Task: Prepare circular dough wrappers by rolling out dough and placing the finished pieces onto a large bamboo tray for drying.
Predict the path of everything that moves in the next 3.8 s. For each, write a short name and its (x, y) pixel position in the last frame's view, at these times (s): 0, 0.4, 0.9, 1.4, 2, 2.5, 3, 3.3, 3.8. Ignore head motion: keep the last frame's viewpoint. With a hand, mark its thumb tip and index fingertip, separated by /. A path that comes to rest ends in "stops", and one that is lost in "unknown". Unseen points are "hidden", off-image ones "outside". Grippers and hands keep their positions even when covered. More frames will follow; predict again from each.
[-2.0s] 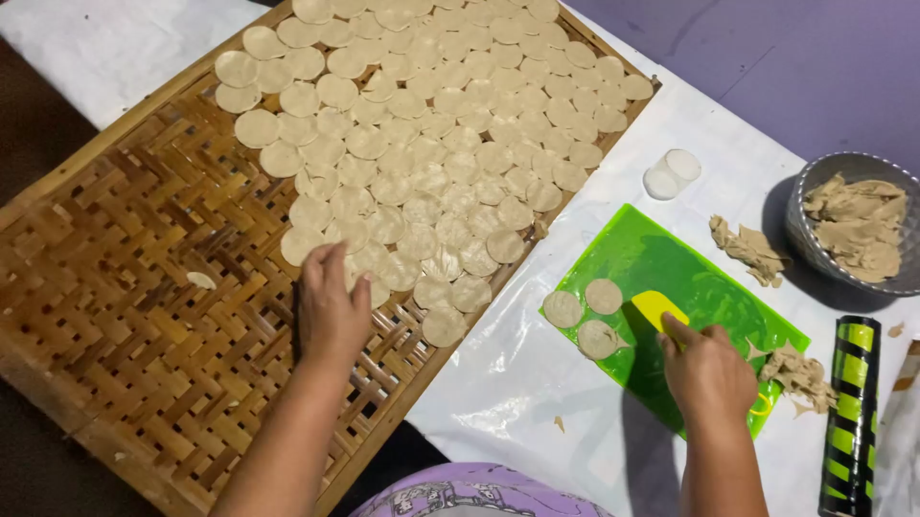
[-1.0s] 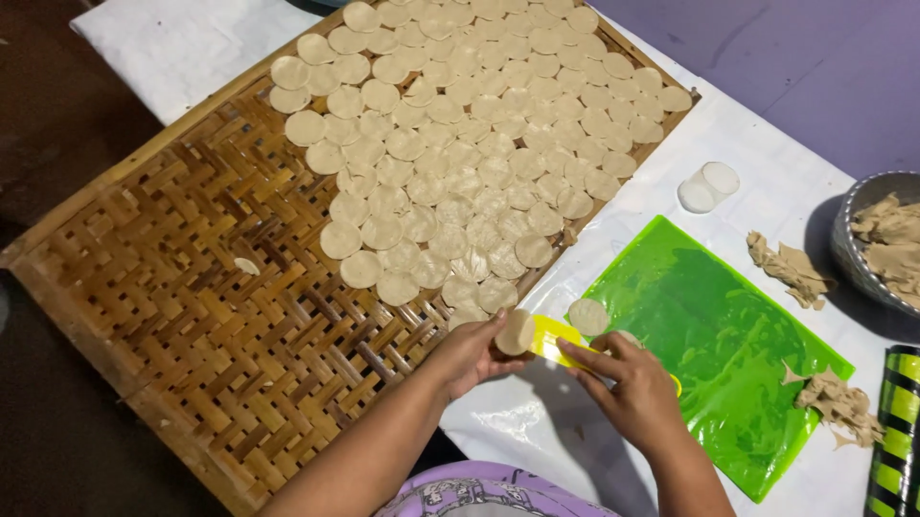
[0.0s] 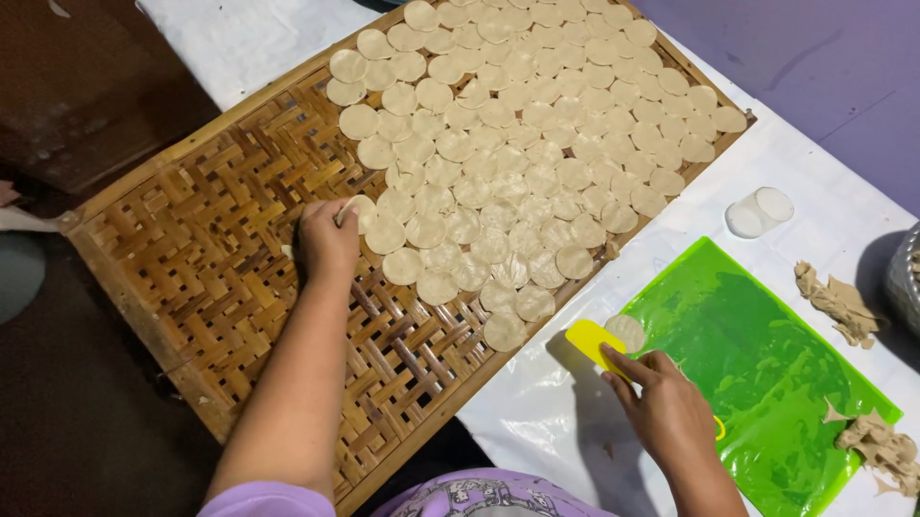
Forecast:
yellow plastic spatula: (628, 368) (735, 386) (714, 451) (701, 428) (698, 436) (717, 436) stops
round dough wrapper: (661, 369) (661, 369) (661, 369) (650, 368) (635, 355) (630, 348) (637, 352) (593, 356) (457, 252)
left hand: (350, 215)/(349, 212) (351, 213)/(320, 187) (479, 303)/(476, 269) (529, 343)/(533, 326) (548, 363)/(553, 356) (549, 367)/(554, 359) (566, 352)/(577, 355) (583, 344)/(586, 360) (461, 256)/(466, 246)
right hand: (608, 379)/(608, 356) (709, 394)/(714, 373) (685, 454)/(688, 429) (677, 434)/(677, 408) (672, 443)/(673, 413) (607, 373)/(633, 351) (636, 360)/(640, 358) (589, 384)/(595, 368) (594, 391)/(611, 351)

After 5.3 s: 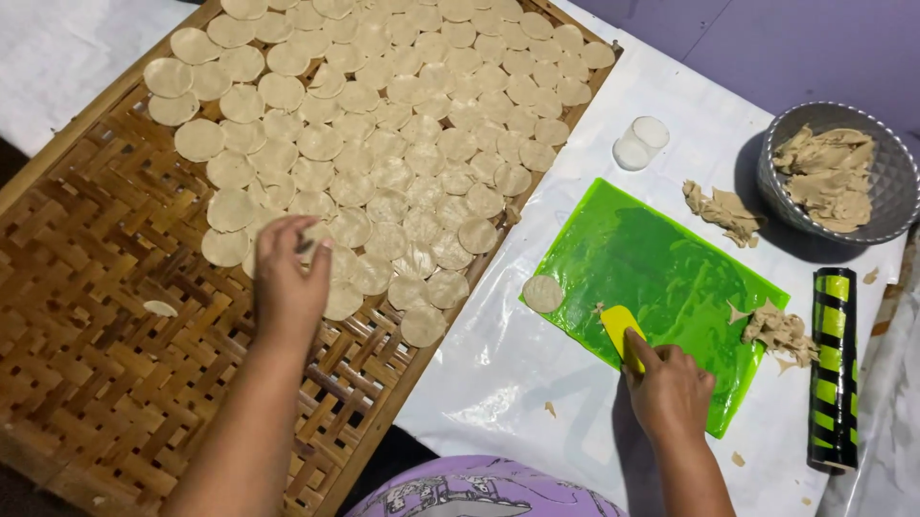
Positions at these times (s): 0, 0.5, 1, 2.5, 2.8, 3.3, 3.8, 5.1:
yellow plastic spatula: (634, 353) (616, 341) (605, 311) (555, 357) (553, 361) (578, 369) (771, 422) (781, 211)
round dough wrapper: (542, 293) (542, 293) (539, 291) (380, 312) stops
ragged strip of dough scraps: (723, 213) (723, 213) (723, 213) (723, 213) (723, 213) (723, 213) (723, 213) (766, 196)
left hand: (325, 246)/(317, 227) (455, 335)/(455, 312) (465, 336)/(469, 319) (368, 316)/(364, 304) (359, 315)/(362, 300) (356, 325)/(351, 302) (544, 343)/(544, 312) (551, 338)/(539, 298)
right hand: (625, 370)/(629, 335) (585, 348)/(582, 328) (579, 326)/(570, 304) (534, 367)/(523, 343) (532, 370)/(521, 347) (558, 376)/(550, 351) (770, 415)/(781, 410) (762, 217)/(763, 238)

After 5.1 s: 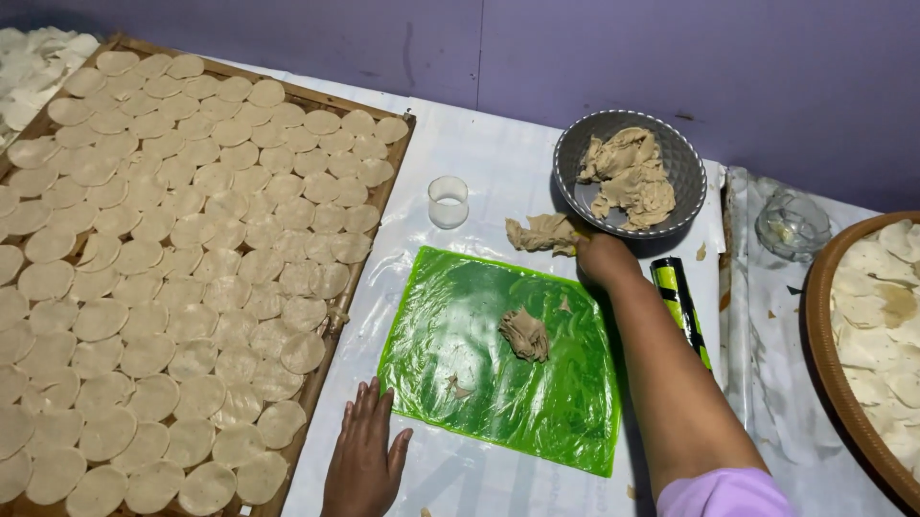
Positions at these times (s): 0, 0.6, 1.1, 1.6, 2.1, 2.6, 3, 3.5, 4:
yellow plastic spatula: (582, 233) (566, 285) (497, 247) (484, 402) (634, 438) (632, 449) stops
green and black striped rolling pin: (681, 313) (681, 313) (681, 313) (681, 313) (681, 313) (688, 352) (608, 334) (518, 344) (521, 310)
ragged strip of dough scraps: (545, 234) (474, 289) (474, 289) (474, 289) hidden hidden hidden hidden hidden
left hand: (407, 432)/(386, 393) (403, 429)/(381, 388) (406, 429)/(385, 389) (404, 430)/(386, 388) (540, 308)/(533, 265) (558, 344)/(561, 306) (499, 295)/(490, 247) (484, 325)/(481, 286) (490, 257)/(480, 225)
right hand: (578, 238)/(591, 253) (582, 288)/(583, 297) (508, 268)/(526, 253) (519, 411)/(518, 365) (618, 438)/(662, 416) (666, 393)/(722, 378) (636, 402)/(652, 345) (540, 344)/(573, 317) (554, 259)/(586, 239)

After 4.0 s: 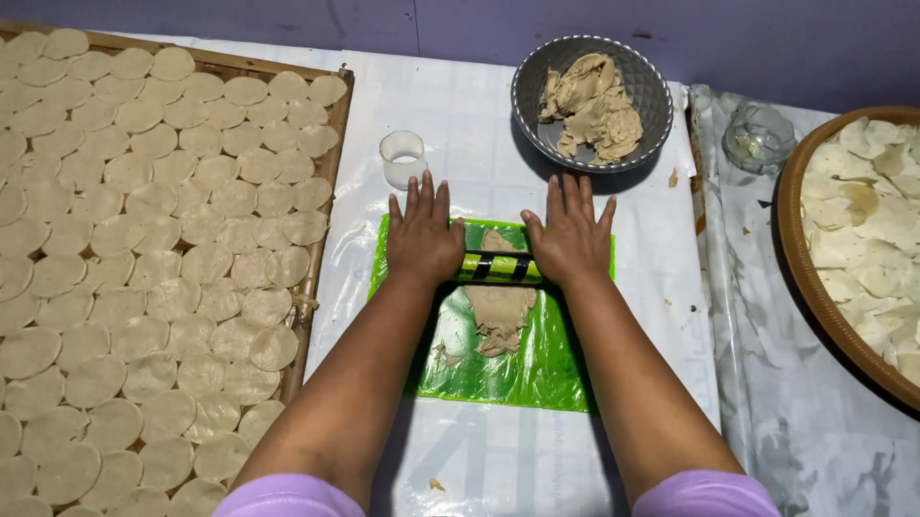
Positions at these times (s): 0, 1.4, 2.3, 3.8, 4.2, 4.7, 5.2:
green and black striped rolling pin: (497, 267) (501, 288) (500, 310) (493, 366) (487, 380) (492, 331) (498, 375)
beige lump of dough scraps: (499, 299) (504, 273) (503, 284) (498, 304) (493, 321) stops
left hand: (460, 219)/(443, 185) (467, 249)/(463, 220) (460, 296)/(455, 257) (452, 328)/(446, 287) (448, 334)/(442, 300) (445, 264)/(434, 225) (449, 277)/(424, 233)
right hand: (526, 211)/(553, 184) (532, 276)/(550, 251) (530, 301)/(554, 264) (542, 329)/(569, 295) (538, 332)/(558, 302) (530, 262)/(548, 232) (549, 277)/(569, 251)

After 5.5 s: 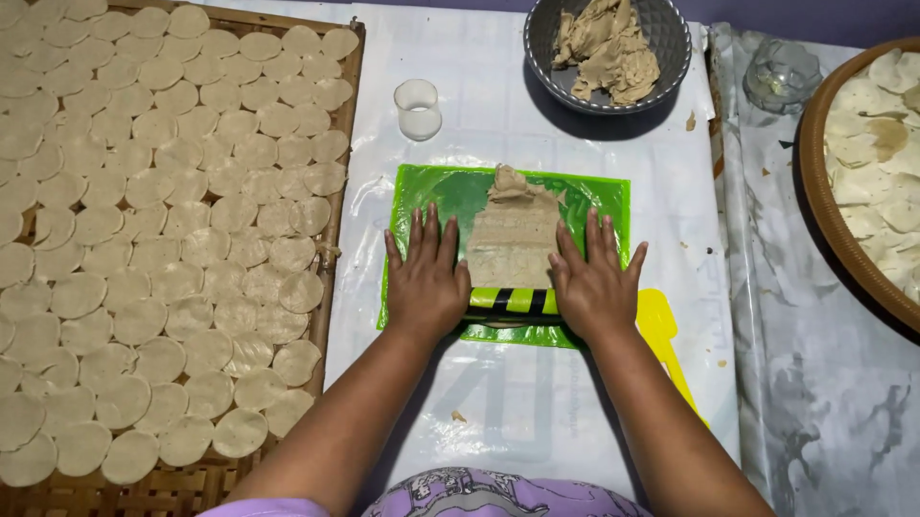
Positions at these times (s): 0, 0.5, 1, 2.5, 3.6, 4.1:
green and black striped rolling pin: (510, 303) (507, 353) (512, 247) (519, 180) (512, 182) (520, 147)
left hand: (463, 265)/(452, 220) (448, 357)/(448, 326) (478, 219)/(458, 185) (484, 127)/(472, 108) (479, 192)/(466, 155) (489, 117)/(466, 131)
right hand: (551, 250)/(560, 227) (560, 379)/(564, 335) (548, 227)/(577, 202) (547, 129)/(562, 137) (525, 200)/(556, 164) (551, 174)/(564, 140)

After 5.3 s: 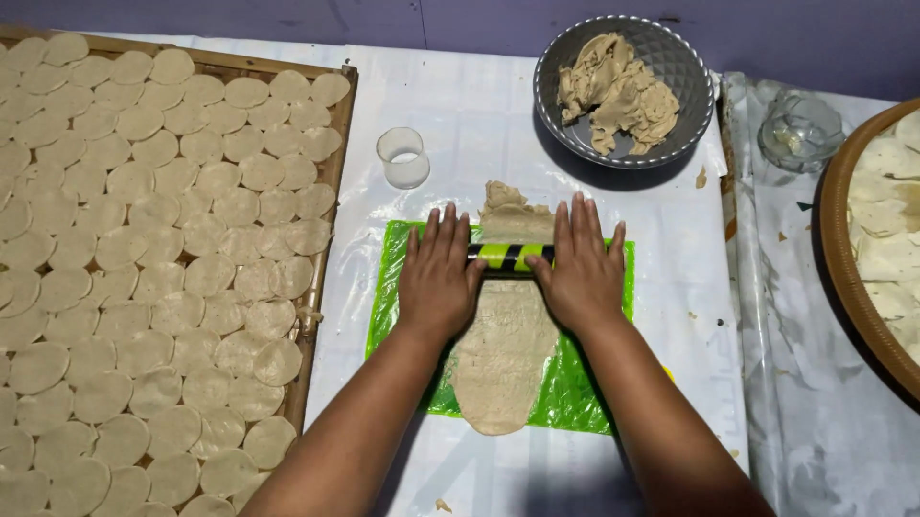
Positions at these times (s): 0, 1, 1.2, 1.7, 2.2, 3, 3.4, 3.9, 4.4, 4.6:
yellow plastic spatula: (668, 375) hidden hidden (679, 442) (541, 243) (656, 238) (545, 202) (650, 358) (573, 447) (664, 442)
green and black striped rolling pin: (510, 258) (513, 303) (521, 319) (506, 308) (413, 269) (408, 268) (408, 267) (402, 274) (403, 278) (408, 280)
small flat dough offcut: hidden hidden hidden hidden (523, 211) (523, 211) (514, 207) (608, 323) (561, 341) (566, 358)
left hand: (486, 259)/(466, 218) (486, 322)/(463, 278) (502, 338)/(472, 305) (471, 348)/(442, 313) (408, 348)/(399, 316) (406, 347)/(397, 316) (404, 348)/(395, 317) (402, 346)/(396, 317) (399, 352)/(391, 322) (400, 351)/(386, 319)
right hand: (528, 254)/(563, 206) (604, 305)/(610, 274) (615, 290)/(621, 292) (679, 460)/(688, 443) (552, 244)/(557, 232) (648, 229)/(668, 235) (556, 211)/(565, 228) (657, 361)/(661, 362) (589, 434)/(575, 379) (662, 425)/(656, 367)

